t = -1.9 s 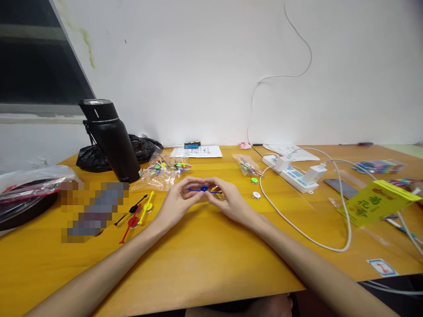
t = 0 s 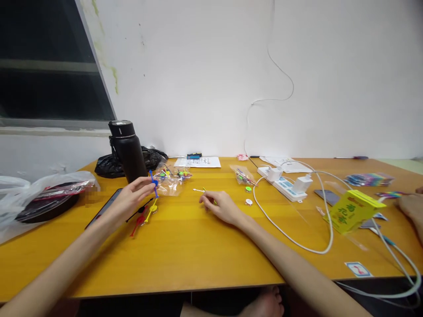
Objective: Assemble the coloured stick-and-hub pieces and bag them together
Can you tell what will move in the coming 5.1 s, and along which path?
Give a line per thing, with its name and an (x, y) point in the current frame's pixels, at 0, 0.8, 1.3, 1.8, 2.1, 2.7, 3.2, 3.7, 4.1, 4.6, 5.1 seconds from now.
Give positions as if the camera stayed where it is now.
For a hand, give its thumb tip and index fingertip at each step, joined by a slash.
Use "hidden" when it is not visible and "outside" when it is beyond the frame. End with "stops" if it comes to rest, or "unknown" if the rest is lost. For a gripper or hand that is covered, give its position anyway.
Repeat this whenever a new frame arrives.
blue stick-and-hub piece: (155, 183) (141, 206) stops
green round hub: (249, 188) (249, 188) (246, 189) (243, 189) (205, 197) (196, 191) stops
green stick: (201, 188) (201, 188) (201, 188) (201, 188) (204, 189) (207, 192) (204, 187) (201, 179) (193, 191) stops
left hand: (155, 185)/(154, 181) (142, 206)/(142, 200) (163, 193)/(160, 190) (199, 190)/(197, 198) (200, 198)/(202, 196) (195, 192)/(196, 188) (192, 191)/(194, 187) (193, 189)/(195, 185) (195, 191)/(195, 185) (196, 192)/(195, 185) (197, 194)/(197, 185)
right hand: (203, 199)/(201, 204) (205, 198)/(202, 202) (228, 183)/(226, 185) (242, 189)/(239, 188) (205, 199)/(203, 196) (216, 196)/(217, 197) (213, 192)/(214, 194) (210, 189)/(208, 187) (206, 193)/(203, 193) stops

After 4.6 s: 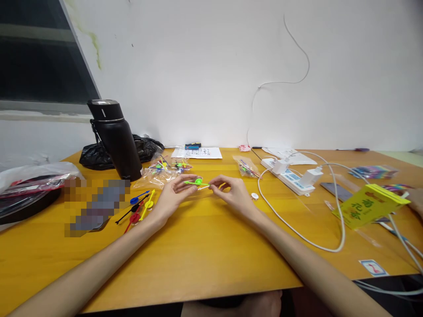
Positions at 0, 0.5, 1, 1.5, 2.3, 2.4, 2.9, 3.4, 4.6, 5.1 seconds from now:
green round hub: (198, 181) (198, 184) (196, 183) (195, 185) (193, 184) (193, 184) (192, 182) (196, 181) (160, 198) (139, 189)
green stick: (197, 184) (196, 187) (195, 185) (193, 186) (191, 185) (191, 185) (192, 183) (195, 183) (158, 199) (139, 188)
left hand: (199, 187)/(197, 179) (200, 190)/(200, 179) (198, 188)/(199, 179) (197, 188)/(197, 181) (196, 188)/(195, 181) (196, 188)/(195, 181) (196, 185)/(194, 179) (197, 184)/(196, 179) (158, 199)/(160, 186) (143, 194)/(142, 187)
right hand: (212, 186)/(209, 186) (211, 188)/(207, 187) (210, 190)/(204, 188) (207, 196)/(203, 193) (206, 195)/(202, 194) (206, 195)/(202, 194) (208, 193)/(204, 194) (200, 206)/(195, 207) (206, 200)/(201, 201) (206, 200)/(202, 202)

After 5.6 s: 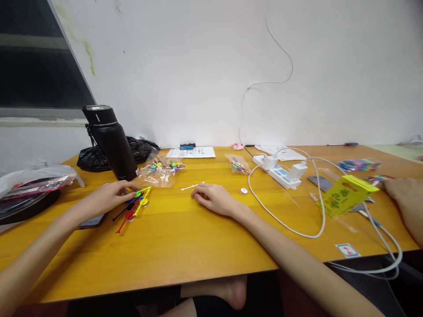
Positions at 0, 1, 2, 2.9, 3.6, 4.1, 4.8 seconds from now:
white round hub: (244, 191) hidden (186, 182) (190, 181) (189, 182) (188, 180) (188, 184)
white stick: (192, 186) (192, 186) (192, 186) (194, 188) (200, 181) (199, 173) (195, 171)
left hand: (140, 194)/(142, 191) (191, 194)/(194, 202) (188, 180)/(186, 178) (190, 182)/(190, 177) (190, 181)/(189, 176) (188, 179)/(189, 174) (189, 181)/(190, 178)
right hand: (198, 196)/(193, 198) (216, 187)/(217, 188) (209, 185)/(202, 181) (206, 187)/(206, 190) (214, 181)/(213, 185) (210, 177)/(209, 177) (206, 177)/(205, 175)

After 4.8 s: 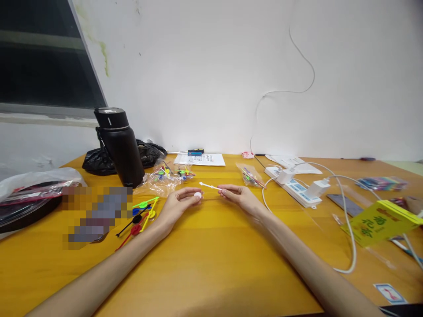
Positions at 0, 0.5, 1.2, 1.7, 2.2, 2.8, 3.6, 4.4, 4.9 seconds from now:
white stick: (211, 187) (207, 191) (206, 186) (199, 194) (200, 195) (200, 195) (199, 195) (203, 196) (199, 191)
right hand: (220, 192)/(217, 188) (218, 195)/(214, 192) (214, 197)/(212, 200) (210, 202)/(209, 204) (211, 203)/(210, 206) (210, 205)/(209, 208) (210, 206)/(210, 211) (207, 213)/(205, 217) (212, 205)/(210, 209)

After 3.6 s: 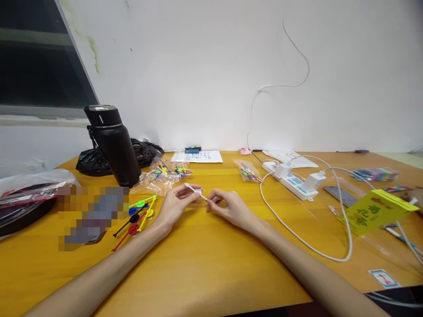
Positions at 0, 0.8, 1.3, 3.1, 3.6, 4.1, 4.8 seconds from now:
white round hub: (198, 192) (201, 191) (196, 187) hidden (123, 227) stops
white stick: (197, 192) (201, 193) (197, 187) hidden (121, 229) stops
right hand: (208, 202)/(208, 207) (205, 209)/(204, 214) (210, 201)/(209, 205) (211, 202)/(210, 205) (216, 196)/(213, 198) (221, 194)/(217, 195) (221, 194)/(216, 195)

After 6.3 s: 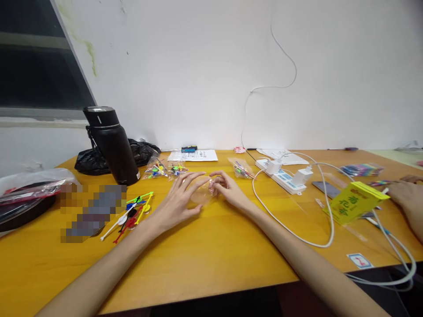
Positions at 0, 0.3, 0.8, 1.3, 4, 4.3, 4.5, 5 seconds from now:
white round hub: (122, 219) (122, 219) (122, 219) (122, 219) (118, 222) (116, 183) (177, 145) (193, 151)
white stick: (120, 221) (120, 221) (120, 221) (120, 221) (115, 224) (117, 185) (177, 146) (193, 153)
empty clear plastic bag: (198, 191) (201, 191) (201, 194) (195, 189) (196, 189) (186, 187) (187, 174) (185, 171)
left hand: (200, 204)/(211, 180) (201, 208)/(206, 175) (200, 208)/(203, 175) (193, 199)/(194, 171) (192, 194)/(191, 175) (194, 190)/(188, 172) (194, 187)/(185, 165) (193, 184)/(183, 165)
right hand: (213, 185)/(211, 177) (213, 184)/(211, 177) (213, 186)/(210, 177) (206, 194)/(205, 177) (134, 208)/(130, 203) (134, 181)/(138, 182) (181, 139)/(181, 142) (194, 141)/(193, 144)

